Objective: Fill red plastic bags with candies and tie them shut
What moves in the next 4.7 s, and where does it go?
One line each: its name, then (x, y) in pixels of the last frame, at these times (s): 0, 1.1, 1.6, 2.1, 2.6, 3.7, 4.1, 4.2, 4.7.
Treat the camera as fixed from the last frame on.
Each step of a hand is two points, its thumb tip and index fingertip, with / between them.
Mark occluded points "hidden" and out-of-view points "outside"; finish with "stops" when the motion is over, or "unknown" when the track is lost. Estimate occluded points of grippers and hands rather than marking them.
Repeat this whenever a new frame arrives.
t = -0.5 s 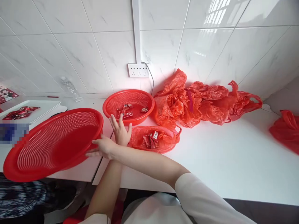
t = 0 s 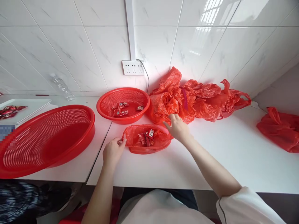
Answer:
red plastic bag: (147, 138) (152, 135) (153, 133) (157, 135) (160, 140) (273, 136) stops
red plastic bag: (207, 110) (207, 110) (207, 110) (207, 110) (207, 110) (207, 110) (208, 107) (212, 102) (196, 110)
left hand: (126, 139)/(122, 140) (157, 104)/(160, 115) (158, 114)/(160, 123) (153, 122)/(162, 112) (133, 133)/(137, 132) (143, 143)/(146, 143) (144, 143)/(146, 144) (144, 143)/(147, 144) (159, 141)/(160, 129)
right hand: (163, 124)/(164, 121) (163, 110)/(160, 109) (164, 125)/(162, 122) (158, 121)/(154, 119) (184, 128)/(181, 129) (235, 117)/(235, 114) (218, 106)/(220, 107) (232, 101)/(233, 102) (207, 94)/(209, 102)

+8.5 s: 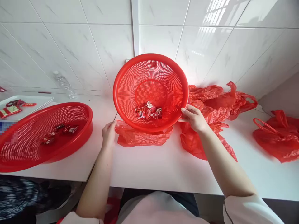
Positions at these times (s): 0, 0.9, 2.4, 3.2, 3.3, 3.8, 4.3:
red plastic colander basket: (46, 136) (46, 136) (110, 104) (117, 100) stops
red plastic colander basket: (150, 93) (132, 103) (7, 169) (33, 142) (42, 137) stops
red plastic bag: (143, 136) (142, 135) (139, 137) (139, 137) (139, 137) (140, 137) (154, 125)
bunch of wrapped candies: (149, 112) (144, 121) (140, 138) (140, 138) (140, 138) (140, 138) hidden
bunch of wrapped candies: (59, 133) (59, 133) (113, 106) (124, 102) stops
left hand: (116, 121)/(117, 126) (114, 126)/(110, 132) (114, 116)/(110, 112) (116, 123)/(103, 112) (109, 123)/(101, 114) (115, 128)/(114, 127) (119, 94)/(123, 97)
right hand: (182, 108)/(178, 108) (181, 128)/(177, 126) (86, 147)/(86, 151) (74, 149)/(78, 139) (77, 156)/(80, 144) (163, 128)/(166, 122) (180, 90)/(182, 88)

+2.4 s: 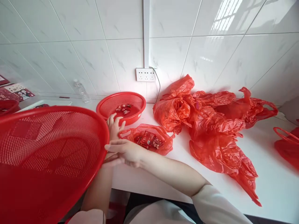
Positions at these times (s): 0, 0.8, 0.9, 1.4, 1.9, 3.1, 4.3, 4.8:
red plastic colander basket: (121, 108) (128, 105) stops
red plastic colander basket: (49, 159) (60, 139) (69, 135) stops
red plastic bag: (149, 139) (149, 139) (149, 139) (149, 140) (165, 129) (170, 135) (167, 138) (218, 142)
bunch of wrapped candies: (123, 110) (134, 106) stops
left hand: (125, 120)/(121, 116) (126, 126)/(115, 116) (120, 126)/(113, 117) (126, 131)/(124, 130) (132, 100)/(135, 102) (168, 121)/(161, 128) (142, 125)/(145, 127) (148, 133)/(148, 133)
right hand: (103, 146)/(101, 150) (90, 148)/(93, 140) (92, 155)/(95, 143) (171, 133)/(174, 127) (190, 96)/(192, 94) unknown

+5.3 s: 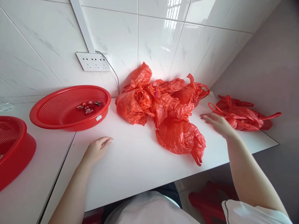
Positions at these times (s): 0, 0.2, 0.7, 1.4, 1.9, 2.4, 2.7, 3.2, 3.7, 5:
red plastic colander basket: (71, 108) (71, 108) (71, 108) (71, 108) (71, 108) (71, 108) (71, 108) (71, 108) (71, 108) (79, 109)
red plastic bag: (195, 143) (194, 153) (173, 149) (142, 135) (120, 148) (108, 151) (104, 148) (116, 144) (119, 147) (113, 152)
red plastic bag: (173, 136) (164, 138) (139, 157) stops
left hand: (111, 141)/(112, 141) (115, 141)/(117, 139) (139, 158)/(147, 144) (120, 130)/(125, 126) (107, 151)/(110, 147) (94, 141)/(100, 147) (83, 142)/(83, 142) (111, 150)/(116, 147) (110, 159)/(111, 164) (86, 132)/(92, 128)
right hand: (197, 122)/(196, 118) (181, 134)/(178, 127) (180, 153)/(176, 140) (145, 132)/(149, 129) (141, 128)/(141, 121) (113, 182)/(104, 178) (129, 138)/(134, 136) (132, 129)/(127, 133) (125, 142)/(114, 138) (112, 125)/(112, 124)

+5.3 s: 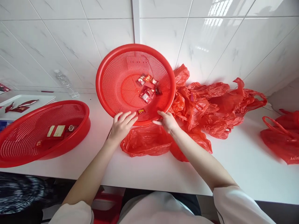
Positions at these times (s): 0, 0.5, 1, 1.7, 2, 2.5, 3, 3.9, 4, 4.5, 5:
red plastic colander basket: (135, 85) (150, 87) (144, 103) (158, 74) (93, 106) hidden hidden (52, 122) stops
red plastic colander basket: (43, 133) (43, 133) (43, 133) (40, 132) (80, 116) (120, 100) stops
red plastic bag: (146, 141) (147, 142) (149, 137) (146, 136) (146, 136) (146, 136) (146, 136) (147, 136) (144, 136) (152, 122) (154, 131)
bunch of wrapped candies: (149, 88) (157, 114) (151, 126) (148, 132) (148, 132) (148, 132) (148, 132) (148, 132) (148, 132) hidden hidden
left hand: (129, 123)/(137, 119) (129, 141)/(123, 140) (128, 132)/(128, 134) (97, 128)/(76, 126) unknown
right hand: (158, 110)/(156, 110) (177, 111)/(175, 110) (181, 120)/(181, 122) (178, 111)/(177, 110) (154, 123)/(150, 123) unknown

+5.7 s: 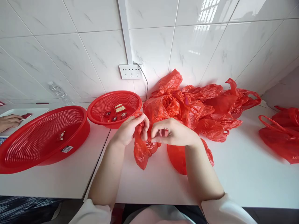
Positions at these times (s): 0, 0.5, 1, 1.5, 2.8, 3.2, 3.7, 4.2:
red plastic bag: (145, 146) (151, 140) (146, 140) (141, 147) outside stops
red plastic bag: (188, 154) (188, 154) (188, 154) (188, 154) (182, 150) (168, 152) (169, 155) (151, 144)
crumpled red plastic bag: (215, 128) (215, 128) (215, 128) (215, 128) (215, 128) (215, 128) (222, 134) (230, 140)
left hand: (146, 116)/(148, 129) (150, 124)/(151, 130) (125, 127)/(133, 125) (108, 137)/(122, 134) (140, 144)/(138, 147) (151, 145)/(151, 141) (162, 149)/(163, 142) (158, 157)/(148, 162)
right hand: (154, 136)/(155, 139) (153, 119)/(148, 116) (168, 121)/(165, 123) (141, 148)/(140, 130) (189, 140)/(180, 134) (172, 142)/(165, 132) (213, 137)/(216, 129) (171, 142)/(172, 148)

